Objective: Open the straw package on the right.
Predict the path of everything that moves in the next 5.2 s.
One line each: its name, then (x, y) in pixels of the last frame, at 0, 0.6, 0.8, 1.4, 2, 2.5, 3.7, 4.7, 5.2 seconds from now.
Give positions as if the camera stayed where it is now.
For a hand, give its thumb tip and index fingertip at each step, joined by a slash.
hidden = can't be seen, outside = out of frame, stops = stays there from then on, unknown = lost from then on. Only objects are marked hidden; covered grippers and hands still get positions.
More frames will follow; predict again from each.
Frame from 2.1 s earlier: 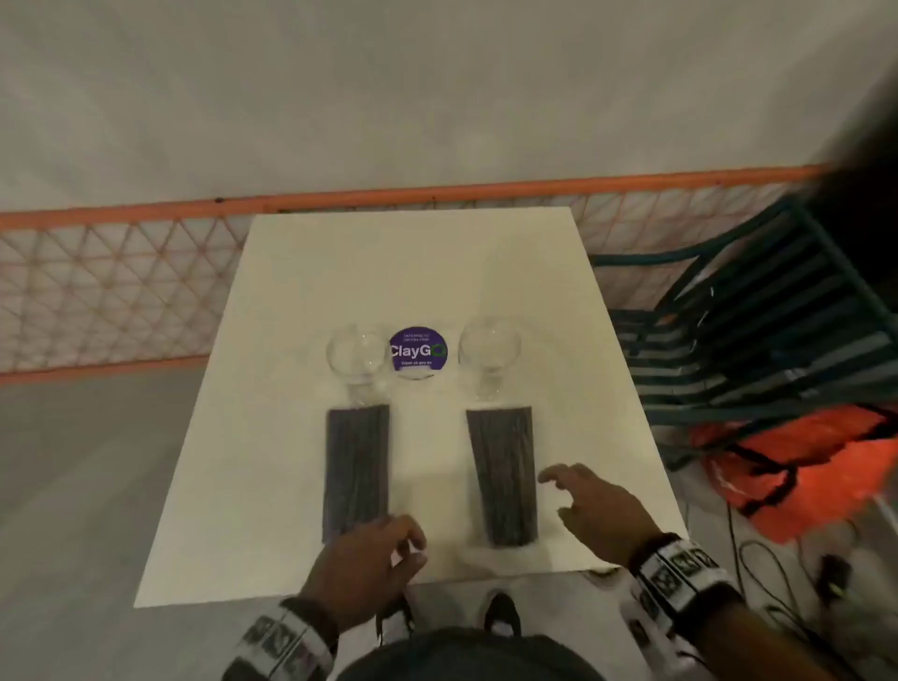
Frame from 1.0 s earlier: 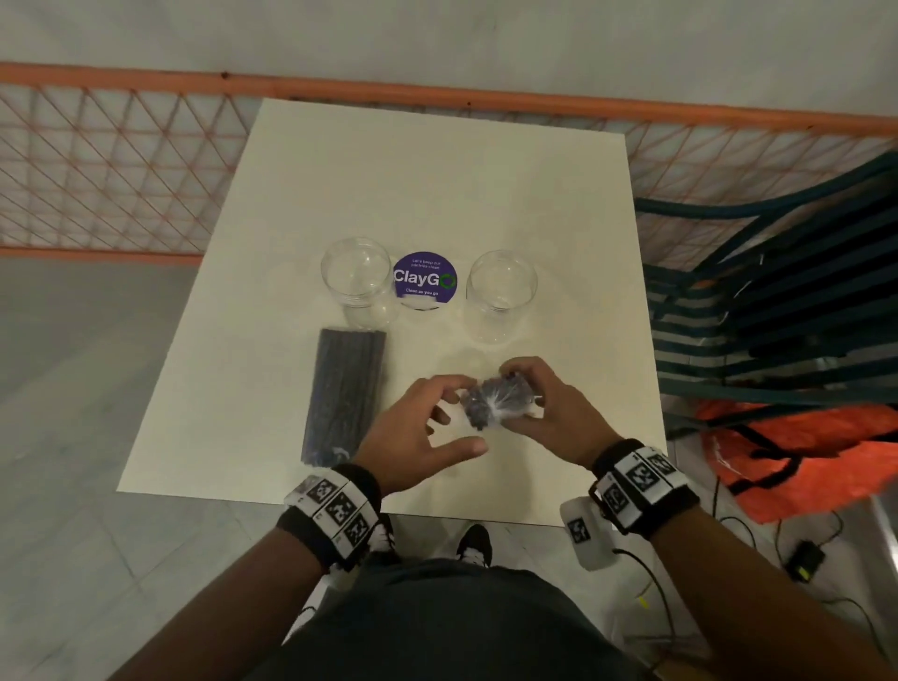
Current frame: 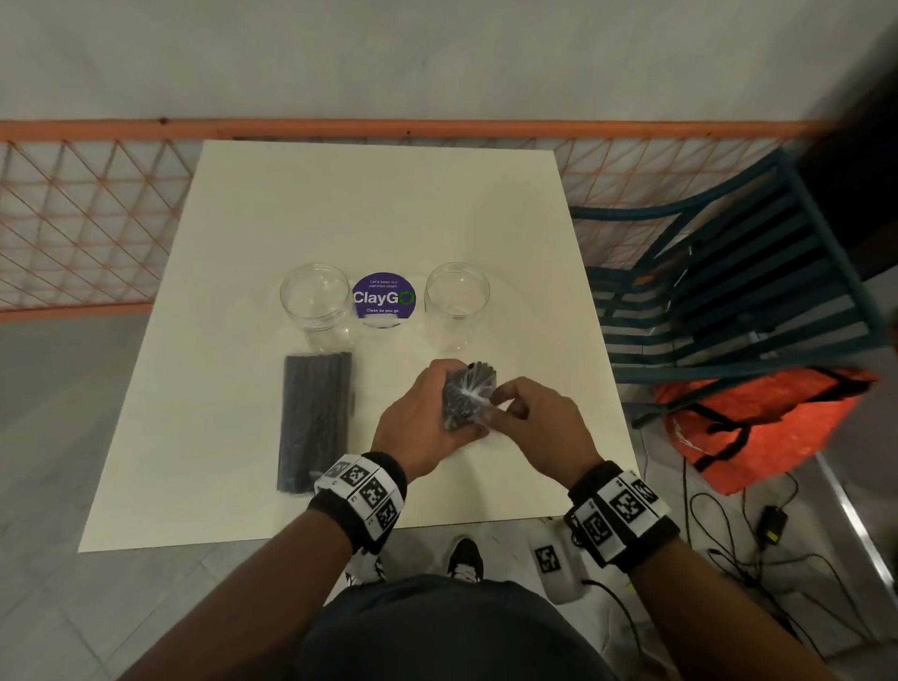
bundle of black straws: (467, 396) (492, 410) (488, 409) (471, 424) (485, 401) (474, 415) (476, 407) (466, 413) (476, 409)
clear plastic straw wrapper: (470, 396) (496, 403) (489, 399) (475, 408) (490, 381) (474, 390) (483, 407) (471, 397) (488, 415)
left hand: (492, 428)/(462, 374) (493, 421)/(446, 352) (504, 422)/(472, 339) (486, 394)/(475, 364) (484, 414)/(478, 379) (491, 433)/(479, 414) (476, 434)/(457, 391) (464, 372)/(459, 364) (496, 405)/(494, 375)
right hand: (482, 411)/(495, 399) (500, 358)/(501, 354) (503, 361)/(504, 356) (494, 357)/(492, 341) (473, 436)/(495, 383) (461, 440)/(471, 411) unknown

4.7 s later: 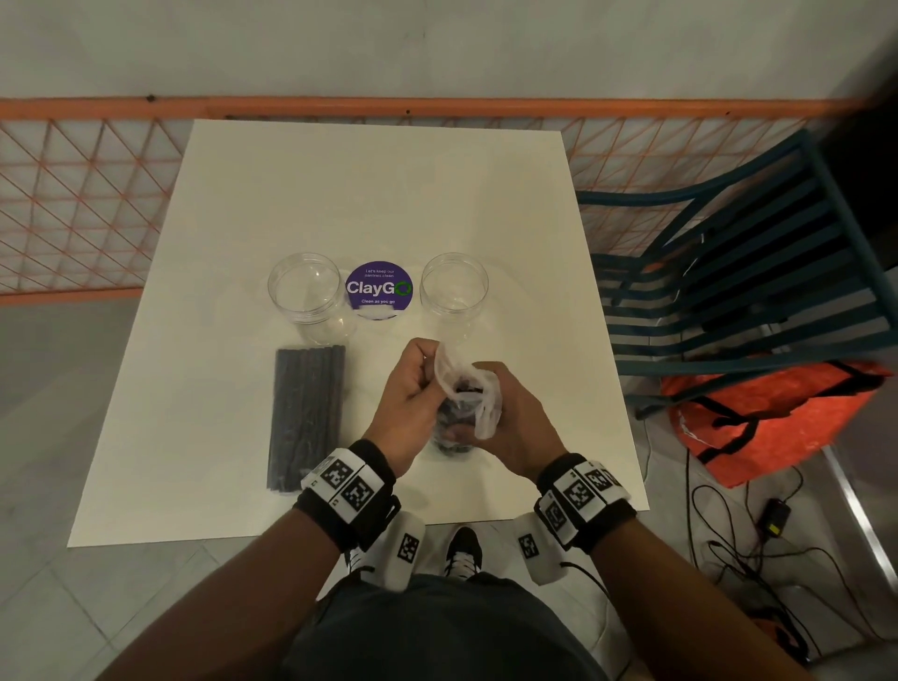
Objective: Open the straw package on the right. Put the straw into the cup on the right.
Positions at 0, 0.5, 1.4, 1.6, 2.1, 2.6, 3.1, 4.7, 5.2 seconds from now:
bundle of black straws: (459, 416) (467, 415) (468, 413) (463, 409) (459, 409) (461, 408) (473, 425) (472, 321) (489, 245)
clear plastic straw wrapper: (464, 399) (480, 422) (466, 422) (465, 417) (461, 416) (467, 418) (470, 434) (483, 337) (509, 219)
left hand: (457, 373)/(451, 365) (488, 413)/(488, 377) (490, 459)/(459, 367) (491, 433)/(468, 382) (487, 440)/(461, 359) (488, 439)/(470, 395) (494, 425)/(469, 369) (459, 242)/(431, 273) (444, 287)/(450, 283)

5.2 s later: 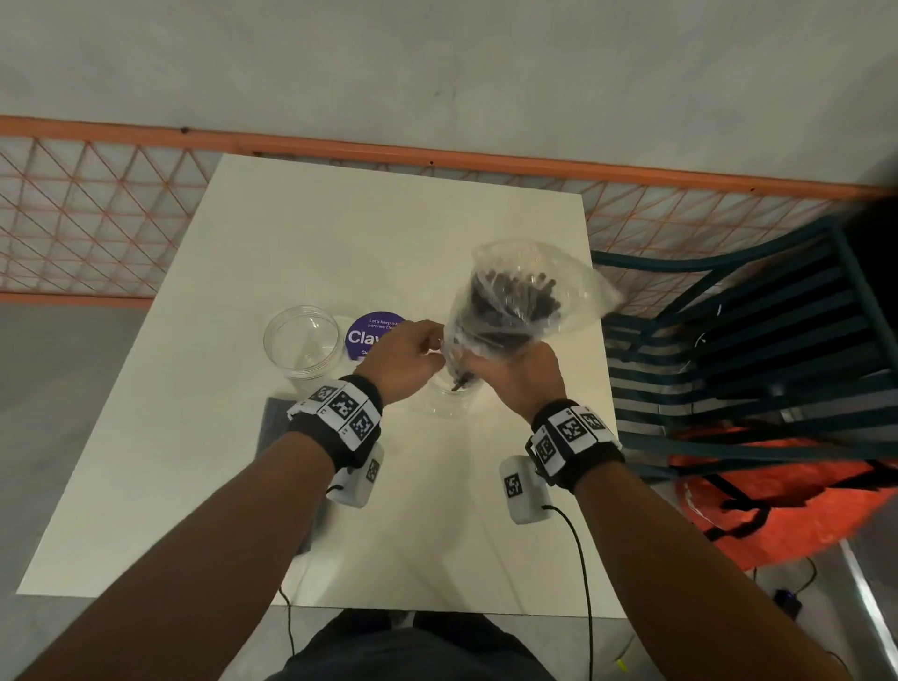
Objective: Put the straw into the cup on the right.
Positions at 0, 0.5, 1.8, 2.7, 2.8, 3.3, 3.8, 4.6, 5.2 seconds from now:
bundle of black straws: (494, 323) (466, 348) (462, 349) (472, 341) (473, 339) (477, 346) (479, 337) (480, 343) (483, 347)
clear plastic straw wrapper: (516, 300) (470, 308) (483, 302) (561, 239) (587, 232) (721, 218) hidden (464, 489) (424, 498)
left hand: (443, 359)/(450, 355) (453, 383)/(436, 350) (499, 379)/(458, 309) (513, 371)/(462, 294) (508, 369)/(458, 292) (506, 363)/(465, 315) (473, 363)/(460, 316) (503, 361)/(460, 305) (506, 348)/(478, 313)
right hand: (449, 353)/(474, 351) (427, 366)/(467, 329) (482, 315)/(476, 315) (543, 287)/(520, 263) (551, 279)/(537, 259) (684, 264)/(659, 235) (577, 305)/(576, 295) (506, 453)/(524, 442) (509, 441)/(520, 393)

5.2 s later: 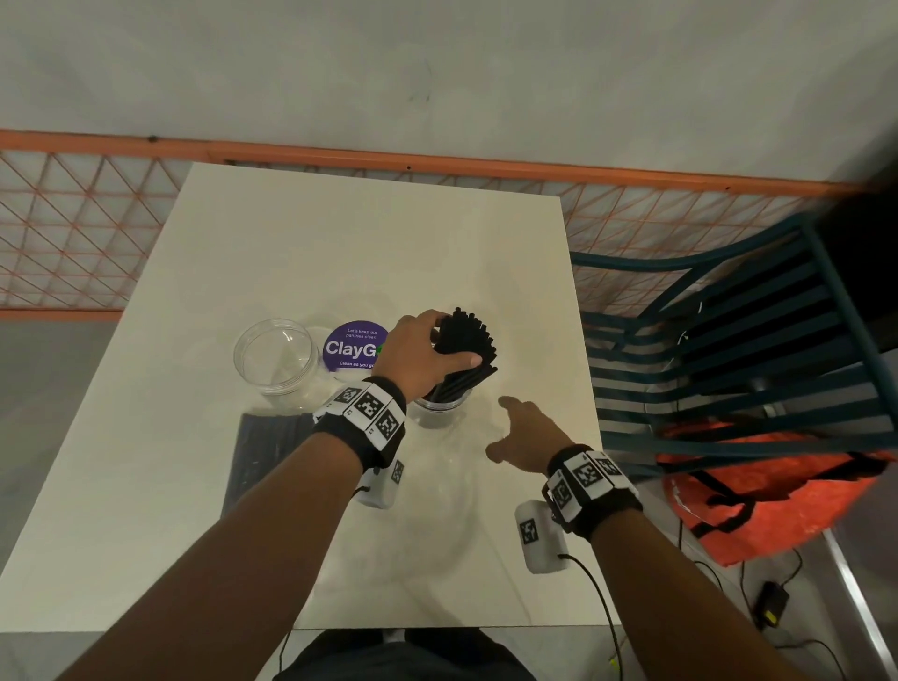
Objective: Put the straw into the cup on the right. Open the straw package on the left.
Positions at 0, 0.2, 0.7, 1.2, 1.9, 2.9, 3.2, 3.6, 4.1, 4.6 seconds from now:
bundle of black straws: (460, 357) (464, 359) (464, 353) (463, 360) (466, 350) (460, 344) (463, 345) (467, 348) (445, 367) (445, 367)
bundle of black straws: (264, 461) (264, 461) (264, 461) (264, 461) (264, 461) (264, 461) (264, 461) (264, 461) (264, 461) (258, 494)
clear plastic straw wrapper: (264, 461) (264, 461) (264, 461) (264, 461) (264, 461) (264, 461) (264, 461) (264, 461) (264, 461) (258, 494)
left hand: (482, 357)/(454, 322) (470, 375)/(459, 328) (448, 363)/(460, 328) (444, 360)/(456, 343) (474, 374)/(457, 330) (482, 372)/(465, 330) (498, 381)/(469, 330) (502, 381)/(472, 324) (444, 394)/(410, 302) (269, 487)/(219, 477)
right hand: (490, 450)/(501, 400) (479, 404)/(507, 352) (437, 374)/(472, 316) (455, 327)/(468, 327) (445, 345)/(461, 305) (437, 325)/(455, 301) (444, 313)/(460, 295) (453, 311)/(461, 298) (444, 299)/(445, 291) (299, 479)/(305, 482)

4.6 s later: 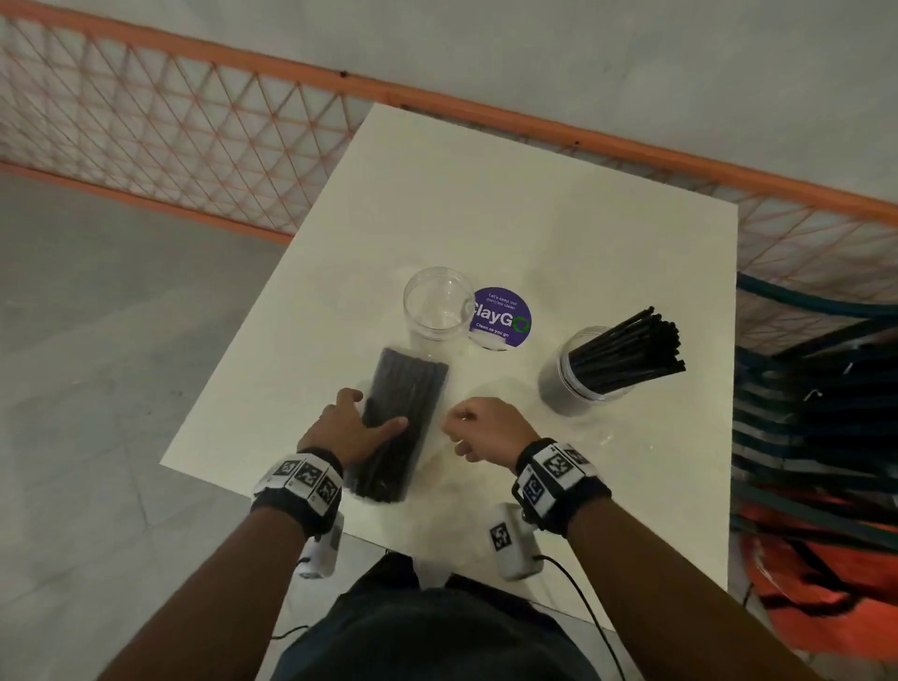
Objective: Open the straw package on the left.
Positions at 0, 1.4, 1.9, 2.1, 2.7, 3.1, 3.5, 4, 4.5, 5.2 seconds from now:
bundle of black straws: (397, 424) (391, 425) (384, 424) (373, 460) (385, 399) (376, 407) (385, 393) (401, 406) (398, 390) (406, 393)
clear plastic straw wrapper: (397, 424) (391, 425) (384, 424) (371, 453) (382, 399) (382, 397) (385, 381) (403, 396) (398, 384) (407, 392)
left hand: (406, 421)/(359, 398) (353, 434)/(382, 356) (399, 430)/(379, 375) (409, 426)/(414, 342) (409, 415)/(414, 326) (416, 416)/(419, 362) (409, 422)/(395, 356) (418, 435)/(412, 392) (429, 435)/(403, 354) (430, 427)/(419, 408)
right hand: (442, 423)/(443, 427) (393, 435)/(421, 394) (408, 401)/(413, 399) (404, 374)/(407, 373) (410, 372)/(407, 367) (408, 348)/(426, 338) (383, 420)/(421, 329) (367, 445)/(401, 375) (397, 425)/(404, 392) (374, 430)/(404, 368)

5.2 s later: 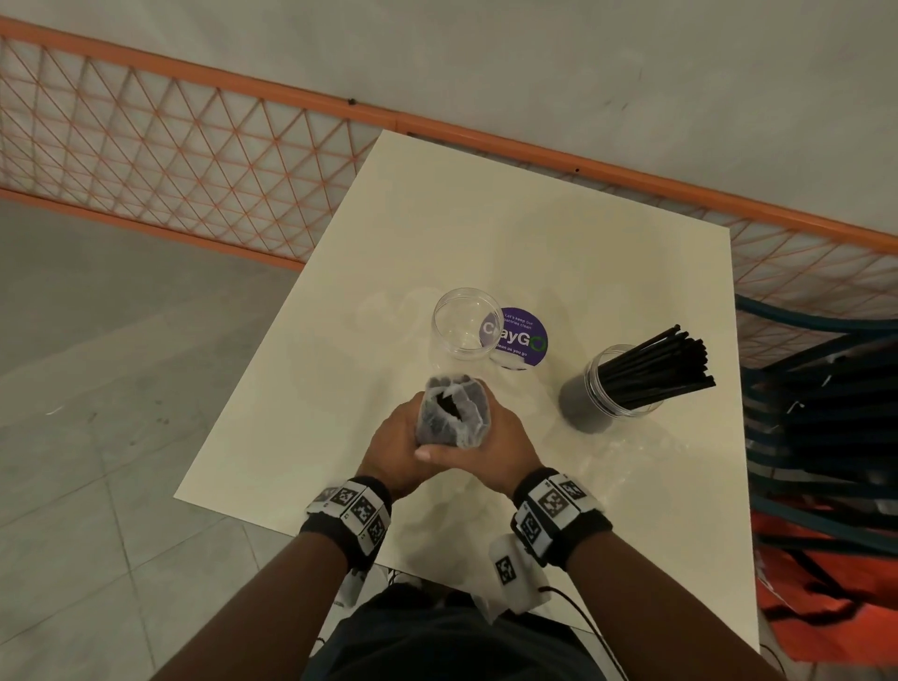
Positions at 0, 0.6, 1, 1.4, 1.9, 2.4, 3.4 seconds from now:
bundle of black straws: (453, 414) (456, 417) (440, 407) (474, 384) (477, 356) (469, 370) (510, 237)
clear plastic straw wrapper: (455, 413) (447, 426) (439, 407) (473, 387) (479, 370) (464, 393) (525, 213)
left hand: (471, 448)/(461, 429) (480, 459)/(461, 405) (473, 406)/(461, 384) (501, 354)/(506, 340) (489, 304)/(511, 316) (454, 288)/(496, 320) (477, 282)/(478, 270)
right hand: (419, 453)/(443, 389) (430, 449)/(437, 427) (415, 439)/(443, 396) (448, 392)/(487, 323) (481, 376)/(504, 290) (446, 382)/(445, 338) (469, 257)/(489, 233)

